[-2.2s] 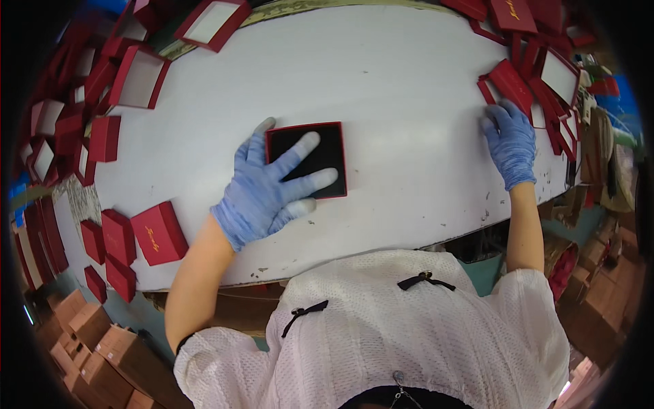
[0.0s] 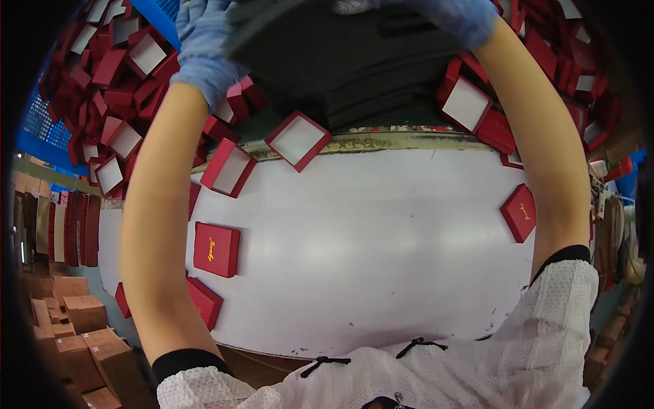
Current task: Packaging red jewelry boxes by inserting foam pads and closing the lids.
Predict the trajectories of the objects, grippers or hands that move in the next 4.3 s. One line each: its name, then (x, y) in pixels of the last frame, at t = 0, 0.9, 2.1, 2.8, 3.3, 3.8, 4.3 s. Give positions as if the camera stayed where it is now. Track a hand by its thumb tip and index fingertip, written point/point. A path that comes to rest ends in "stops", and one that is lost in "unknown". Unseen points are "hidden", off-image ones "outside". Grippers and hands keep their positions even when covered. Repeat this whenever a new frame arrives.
stack of black foam pads: (327, 41) (399, 161) stops
red box base: (298, 141) (375, 263) hidden hidden hidden hidden hidden
red jewelry box lid: hidden hidden (338, 275) (252, 288) stops
red box base: (228, 169) (228, 169) (228, 169) (363, 270) (346, 275) (338, 312) hidden
black foam pad: hidden hidden hidden (360, 264) (346, 271) hidden hidden
red jewelry box lid: (538, 143) (538, 143) (538, 143) (538, 143) (475, 196) (345, 278) (250, 233)
left hand: (238, 28)/outside (379, 301)/(357, 233) (327, 312)/(326, 256) (359, 299)/(350, 244) (350, 307)/(360, 276) (357, 315)/(331, 261) (268, 246)/(237, 199)
right hand: (344, 4)/outside (386, 289)/(371, 276) (393, 226)/(389, 200) (375, 298)/(360, 285) (499, 156)/(506, 115) (359, 305)/(347, 253) (375, 233)/(378, 182)

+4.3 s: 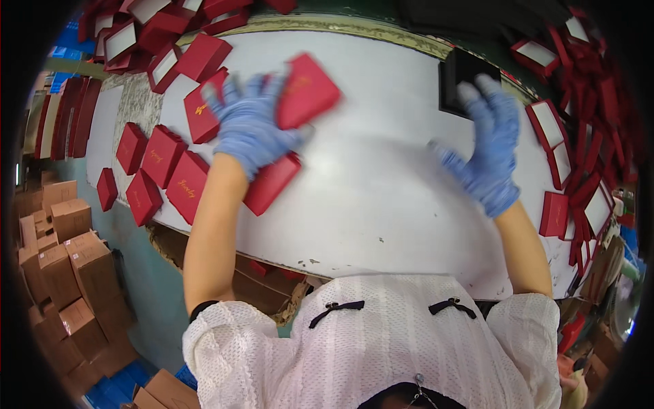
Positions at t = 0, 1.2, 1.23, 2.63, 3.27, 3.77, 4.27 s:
red box base: hidden (308, 131) (308, 131) (404, 247) hidden hidden hidden
red jewelry box lid: hidden hidden hidden (396, 207) (210, 188) stops
red box base: hidden (340, 64) (340, 64) (340, 64) (340, 64) (366, 126) (385, 189)
black foam pad: hidden hidden hidden hidden (455, 83) (424, 121) (387, 189)
red jewelry box lid: hidden hidden hidden (564, 181) (564, 181) (564, 181) (559, 163)
left hand: (302, 129)/(281, 67) (325, 97)/(305, 60) (329, 111)/(313, 68) (399, 244)/(411, 174) (355, 117)/(337, 51) (364, 165)/(360, 141) (377, 227)/(405, 191)
right hand: (438, 142)/(463, 88) (467, 116)/(475, 80) (468, 113)/(473, 80) (422, 188)/(421, 165) (457, 102)/(450, 82) (436, 158)/(424, 140) (542, 176)/(551, 163)

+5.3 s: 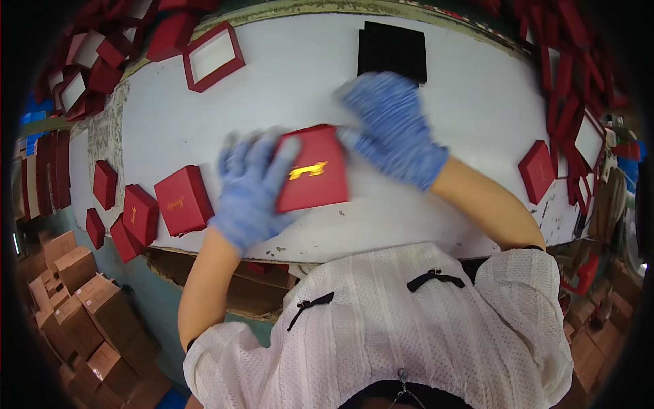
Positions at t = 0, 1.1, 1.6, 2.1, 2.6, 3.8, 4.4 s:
red jewelry box lid: (310, 169) (201, 160) (201, 160) (201, 160) (201, 160) hidden hidden
red box base: (214, 56) (295, 129) hidden hidden hidden hidden hidden
black foam pad: (394, 50) (295, 128) hidden hidden hidden hidden hidden
red jewelry box lid: hidden outside (315, 139) (300, 126) (296, 134) (153, 147) (153, 147)
red box base: hidden hidden outside outside outside (225, 19) (361, 125)
black foam pad: hidden (388, 53) (388, 53) (388, 53) (388, 53) (355, 43) (380, 103)
left hand: (296, 209)/(288, 139) (295, 176)/(314, 138) (326, 179)/(309, 101) (315, 181)/(296, 100) (318, 182)/(318, 108) (215, 57)/(208, 39) (367, 189)/(368, 122)
right hand: (351, 122)/(353, 85) (488, 13)/outside (323, 123)/(319, 94) (327, 181)/(322, 94) (340, 188)/(309, 126) (377, 104)/(368, 55) (381, 144)/(375, 129)

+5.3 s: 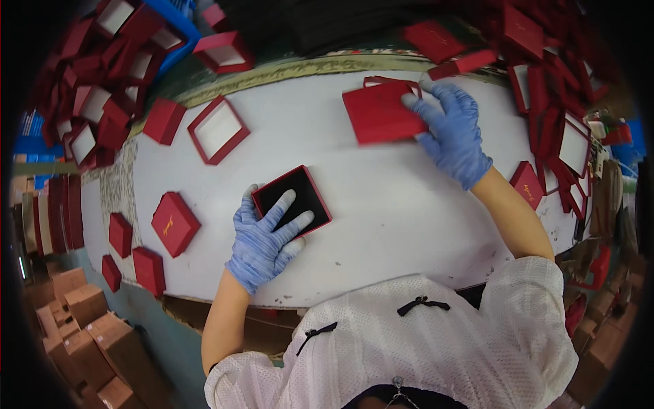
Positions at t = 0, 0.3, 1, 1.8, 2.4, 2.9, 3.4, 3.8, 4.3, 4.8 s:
red box base: (291, 202) (266, 226) hidden hidden hidden hidden hidden hidden hidden hidden
black foam pad: (291, 202) (266, 226) hidden hidden hidden hidden hidden hidden hidden hidden
red jewelry box lid: (383, 112) (341, 149) (252, 228) (165, 268) stops
red box base: (218, 130) (218, 130) (218, 130) (306, 174) (291, 195) (310, 201) hidden hidden hidden hidden
black foam pad: hidden hidden hidden (310, 171) (296, 194) (315, 204) hidden hidden hidden hidden
red jewelry box lid: (393, 84) (385, 129) (385, 129) (385, 129) (379, 133) (318, 160) (316, 196) (182, 211) (157, 218) (157, 218)
red box base: (223, 52) (223, 52) (223, 52) (223, 52) (223, 52) (223, 52) (223, 52) (223, 52) (227, 57) (268, 146)
left hand: (300, 242)/(304, 215) (284, 255)/(247, 213) (260, 263)/(229, 208) (321, 208)/(284, 142) (298, 232)/(288, 182) (315, 223)/(257, 160) (312, 231)/(294, 162) (211, 227)/(167, 181) (232, 93)/(209, 55) (252, 43)/outside
right hand: (416, 135)/(404, 103) (358, 177)/(348, 133) (366, 72)/(370, 61) (340, 212)/(326, 206) (366, 148)/(375, 114) (326, 122)/(331, 122) (311, 203)/(304, 147) outside outside outside

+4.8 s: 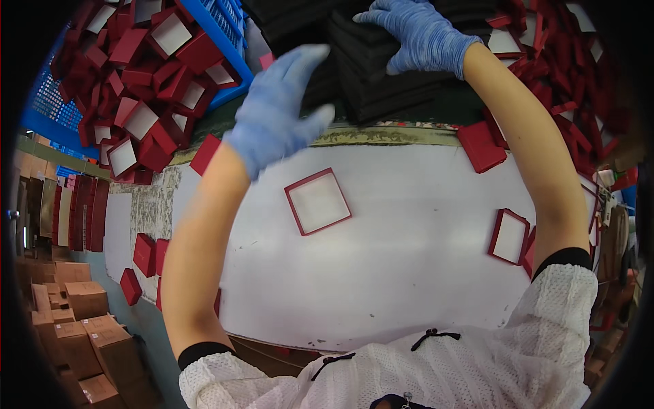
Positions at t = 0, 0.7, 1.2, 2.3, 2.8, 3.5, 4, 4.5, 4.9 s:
red box base: (318, 201) (318, 201) (349, 247) (363, 268) hidden hidden hidden hidden hidden
stack of black foam pads: (373, 43) (403, 155) (408, 172) stops
black foam pad: hidden hidden (380, 245) (364, 269) hidden hidden hidden hidden hidden
red jewelry box lid: (481, 146) (481, 146) (481, 146) (495, 151) (380, 272) (234, 269) stops
red box base: (205, 154) (205, 154) (205, 154) (205, 154) (205, 154) (224, 154) (344, 274) (370, 274) (373, 301)
black foam pad: hidden hidden hidden hidden hidden (412, 157) (367, 245) (369, 274) hidden
red jewelry box lid: (509, 237) (509, 237) (509, 237) (509, 237) (509, 237) (509, 237) (509, 237) (504, 251) (377, 277)
left hand: (327, 110)/(324, 53) (311, 167)/(297, 117) (366, 283)/(331, 223) (361, 300)/(359, 264) (376, 301)/(372, 251) (243, 171)/(215, 126) (349, 297)/(323, 244) (361, 310)/(384, 283) (369, 311)/(345, 245)
right hand: (390, 63)/(364, 18) (413, 173)/(398, 138) (401, 269)/(386, 261) (491, 171)/(504, 134) (392, 301)/(378, 257) (409, 189)/(407, 170) (396, 265)/(387, 256) (482, 269)/(489, 253) (387, 243)/(381, 226)

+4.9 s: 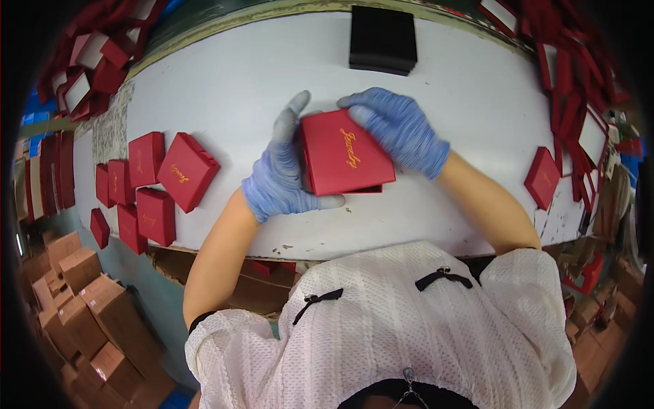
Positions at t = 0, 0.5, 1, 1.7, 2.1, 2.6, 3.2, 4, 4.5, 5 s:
closed red jewelry box: (99, 228) (99, 228) (99, 228) (123, 224) (144, 244) hidden hidden hidden hidden hidden
closed red jewelry box: (131, 228) (131, 228) (127, 260) hidden hidden hidden hidden hidden hidden hidden
red jewelry box lid: (156, 216) (156, 216) (125, 255) hidden hidden hidden hidden hidden hidden hidden
red jewelry box lid: (146, 158) (146, 158) (146, 158) (119, 180) (128, 202) hidden hidden hidden hidden hidden
red jewelry box lid: (187, 171) (187, 171) (175, 278) hidden hidden hidden hidden hidden hidden hidden
red jewelry box lid: (345, 151) (249, 105) (145, 225) (145, 225) (145, 225) (184, 263) hidden hidden hidden hidden
red box base: outside outside outside outside outside outside outside (170, 189) stops
red box base: hidden hidden hidden hidden (97, 51) (97, 51) (97, 51) (143, 104) (142, 110) (142, 110)
bunch of red box bases: hidden hidden hidden (92, 97) (92, 97) (92, 97) (92, 97) (117, 108) (120, 100) (124, 102)
left hand: (340, 206)/(300, 109) (261, 143)/(240, 76) (187, 249)/(144, 212) (126, 218)/(105, 189) (125, 207)/(111, 201) (117, 231)/(109, 221) (79, 138)/(87, 133) (79, 120)/(82, 117) (86, 100)/(87, 98) (97, 101)/(95, 102)
right hand: (358, 114)/(351, 97) (307, 143)/(305, 79) (179, 185)/(164, 145) (111, 159)/(113, 128) (133, 201)/(121, 178) (171, 264)/(165, 255) outside (181, 135)/(170, 111) (185, 148)/(162, 128) (185, 163)/(168, 137)

